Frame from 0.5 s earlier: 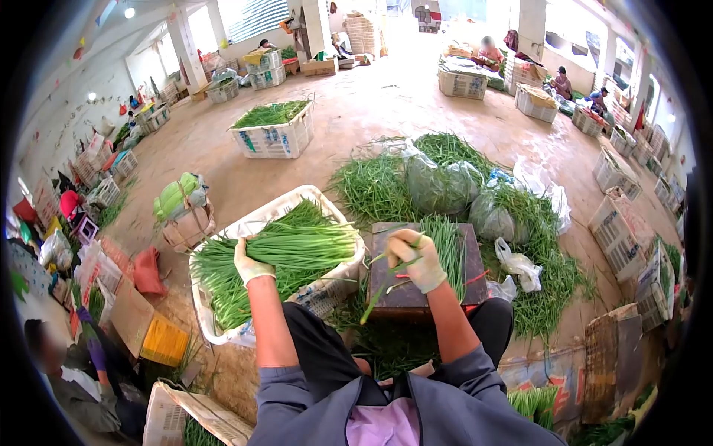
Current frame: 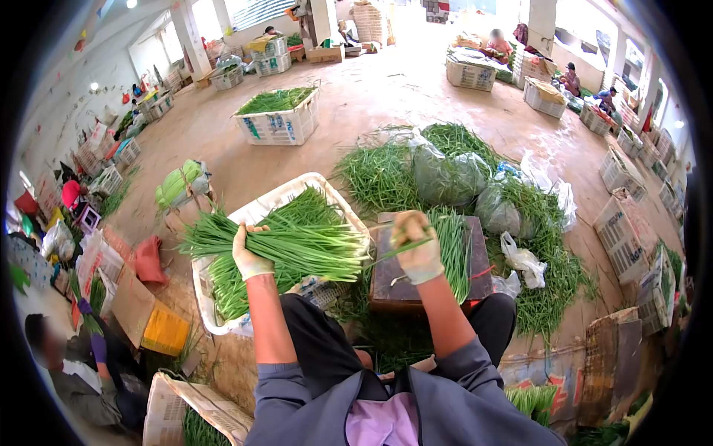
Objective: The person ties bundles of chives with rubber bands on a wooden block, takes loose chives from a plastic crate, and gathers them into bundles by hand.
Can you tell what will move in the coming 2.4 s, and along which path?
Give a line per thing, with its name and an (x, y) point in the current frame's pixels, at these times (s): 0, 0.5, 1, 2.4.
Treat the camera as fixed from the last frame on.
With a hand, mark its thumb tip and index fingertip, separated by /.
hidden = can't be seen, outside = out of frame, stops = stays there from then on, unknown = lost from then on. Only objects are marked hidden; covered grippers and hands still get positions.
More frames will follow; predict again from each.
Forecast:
large bunch of loose chives: (278, 245) (260, 257) (271, 302) (375, 227)
left hand: (241, 226)/(245, 227) (232, 243)/(235, 233) (252, 299)/(255, 287) (359, 288)/(367, 286)
right hand: (408, 218)/(404, 219) (381, 319)/(374, 310) (317, 287)/(315, 273) (379, 256)/(367, 251)

